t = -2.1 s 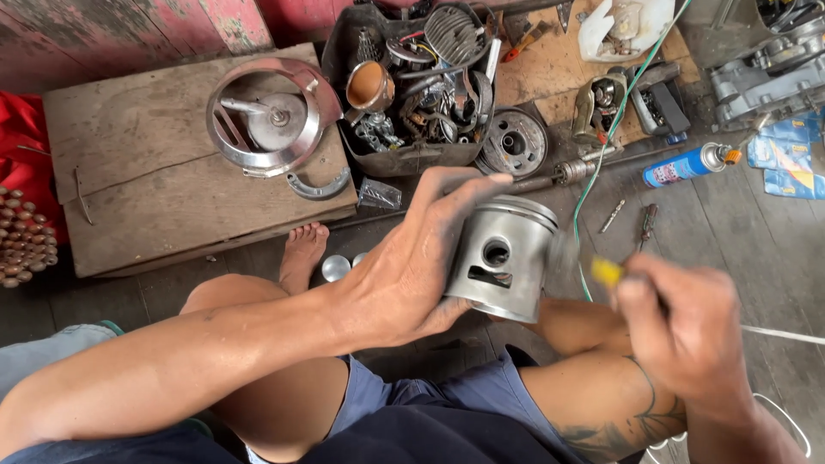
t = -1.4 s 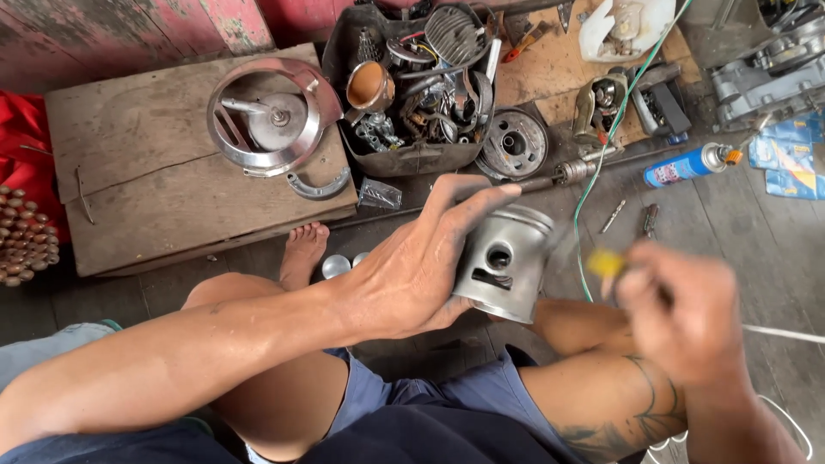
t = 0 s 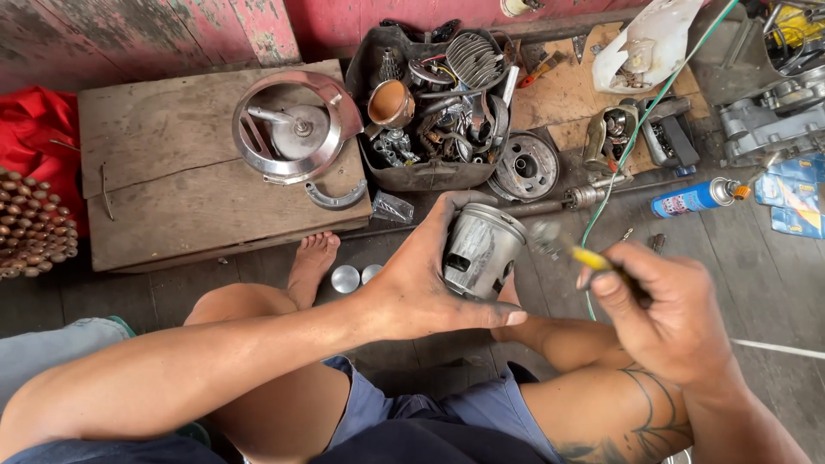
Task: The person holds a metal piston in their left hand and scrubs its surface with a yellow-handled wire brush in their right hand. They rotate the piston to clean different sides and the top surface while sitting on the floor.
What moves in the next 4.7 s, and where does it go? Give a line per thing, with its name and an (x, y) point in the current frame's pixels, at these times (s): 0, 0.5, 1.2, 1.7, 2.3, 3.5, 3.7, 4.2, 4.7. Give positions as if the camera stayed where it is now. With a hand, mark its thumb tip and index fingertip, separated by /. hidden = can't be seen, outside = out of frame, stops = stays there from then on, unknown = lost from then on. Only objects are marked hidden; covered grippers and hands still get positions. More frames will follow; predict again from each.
yellow-handled wire brush: (593, 260) (568, 283) (581, 292) (582, 307) (572, 306) (574, 299) (571, 308) (572, 306) (597, 298)
left hand: (516, 320)/(497, 216) (513, 310)/(494, 194) (511, 318)/(503, 205) (510, 317)/(501, 197) (507, 301)/(486, 177) (519, 298)/(477, 180) (520, 311)/(478, 192) (521, 312)/(477, 189) (515, 306)/(485, 189)
right hand: (595, 280)/(585, 292) (581, 293)/(589, 297) (597, 300)/(607, 314) (596, 316)/(609, 319) (586, 317)/(606, 336) (587, 308)/(604, 323) (584, 321)/(595, 322) (583, 318)/(605, 333) (612, 301)/(623, 330)

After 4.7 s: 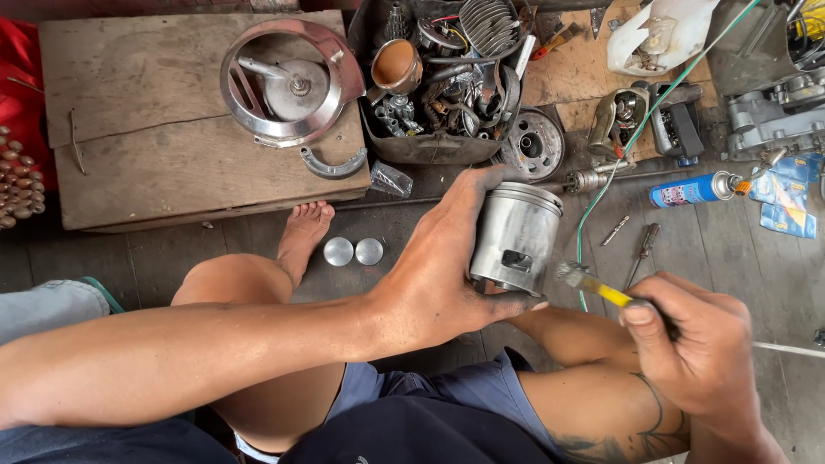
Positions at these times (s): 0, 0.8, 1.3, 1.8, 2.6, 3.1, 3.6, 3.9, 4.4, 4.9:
silver metal piston: (517, 238) (505, 259) (504, 271) (508, 271) (544, 226) (542, 236) (551, 230) (551, 220) (554, 209) (554, 199)
yellow-handled wire brush: (616, 296) (601, 308) (587, 304) (596, 309) (605, 318) (593, 319) (581, 318) (582, 307) (570, 303) (562, 294)
left hand: (539, 304)/(518, 176) (497, 332)/(513, 194) (500, 348)/(507, 206) (501, 347)/(514, 208) (532, 242)/(564, 228) (534, 257)/(567, 243) (538, 256)/(575, 239) (544, 227)/(582, 222) (564, 213)/(598, 223) (547, 213)/(591, 211)
right hand: (635, 303)/(639, 330) (619, 318)/(633, 333) (601, 311)/(618, 328) (617, 321)/(637, 340) (628, 327)/(642, 346) (611, 332)/(638, 355) (594, 329)/(626, 357) (600, 316)/(624, 355) (575, 272)/(579, 333) (565, 269)/(573, 325)

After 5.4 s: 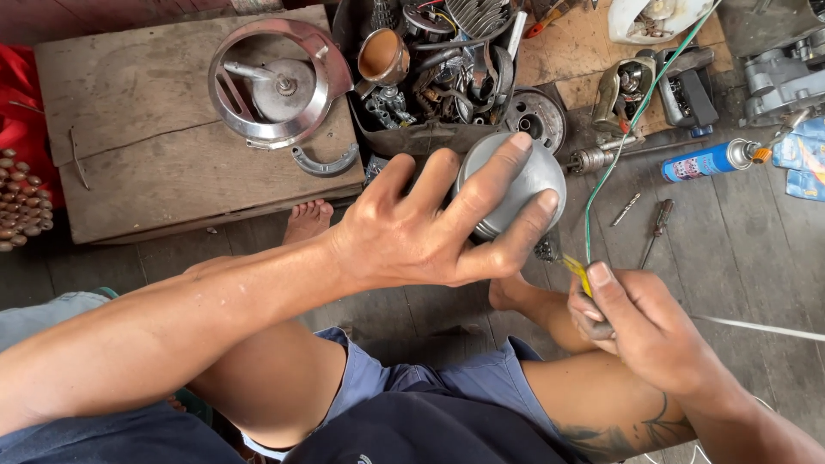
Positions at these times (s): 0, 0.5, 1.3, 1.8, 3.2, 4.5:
silver metal piston: (511, 187) (510, 192) (504, 238) (503, 219) (510, 245) (519, 251)
yellow-handled wire brush: (584, 278) (570, 273) (588, 288) (590, 284) (561, 300) (570, 287)
left hand: (528, 203)/(544, 199) (493, 202)/(532, 187) (438, 242)/(493, 186) (505, 275)/(520, 142) (495, 307)/(531, 191) (535, 344)/(530, 204)
right hand: (597, 265)/(604, 329) (583, 282)/(608, 301) (597, 291)/(618, 312) (603, 290)/(637, 320) (570, 311)/(603, 326) (582, 304)/(604, 314)

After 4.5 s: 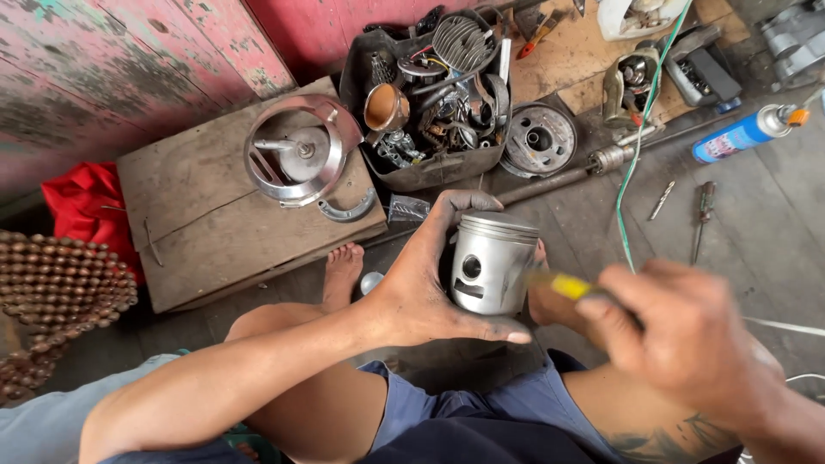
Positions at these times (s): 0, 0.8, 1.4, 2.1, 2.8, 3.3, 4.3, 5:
silver metal piston: (494, 263) (497, 262) (492, 268) (496, 280) (491, 273) (497, 285) (495, 268) (497, 281)
yellow-handled wire brush: (574, 289) (567, 285) (544, 320) (542, 335) (539, 339) (566, 313) (564, 300) (550, 352)
left hand: (520, 345)/(498, 219) (523, 330)/(508, 208) (518, 324)/(502, 211) (521, 358)/(506, 218) (519, 331)/(508, 222) (523, 347)/(509, 229) (527, 334)/(512, 213) (504, 365)/(509, 223)
right hand: (586, 303)/(613, 311) (580, 302)/(616, 310) (565, 333)/(585, 336) (560, 343)/(595, 349) (553, 350)/(592, 352) (579, 324)/(609, 329) (579, 314)/(611, 321) (568, 366)/(585, 355)

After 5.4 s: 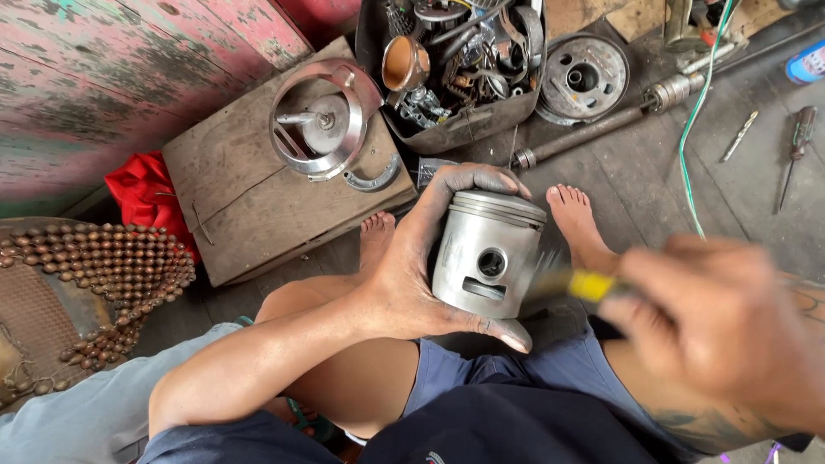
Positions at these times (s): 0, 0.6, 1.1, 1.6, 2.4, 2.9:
silver metal piston: (489, 254) (474, 230) (478, 222) (454, 235) (475, 267) (482, 268)
yellow-handled wire brush: (592, 286) (574, 276) (575, 271) (590, 271) (603, 254) (576, 293)
left hand: (505, 351)/(503, 185) (524, 280)/(475, 167) (518, 261)/(476, 156) (500, 330)/(451, 161) (525, 328)/(498, 199) (512, 319)/(504, 205)
right hand: (608, 300)/(641, 300) (591, 285)/(632, 293) (591, 279)/(634, 293) (607, 277)/(631, 287) (616, 267)/(652, 288) (585, 305)/(612, 298)

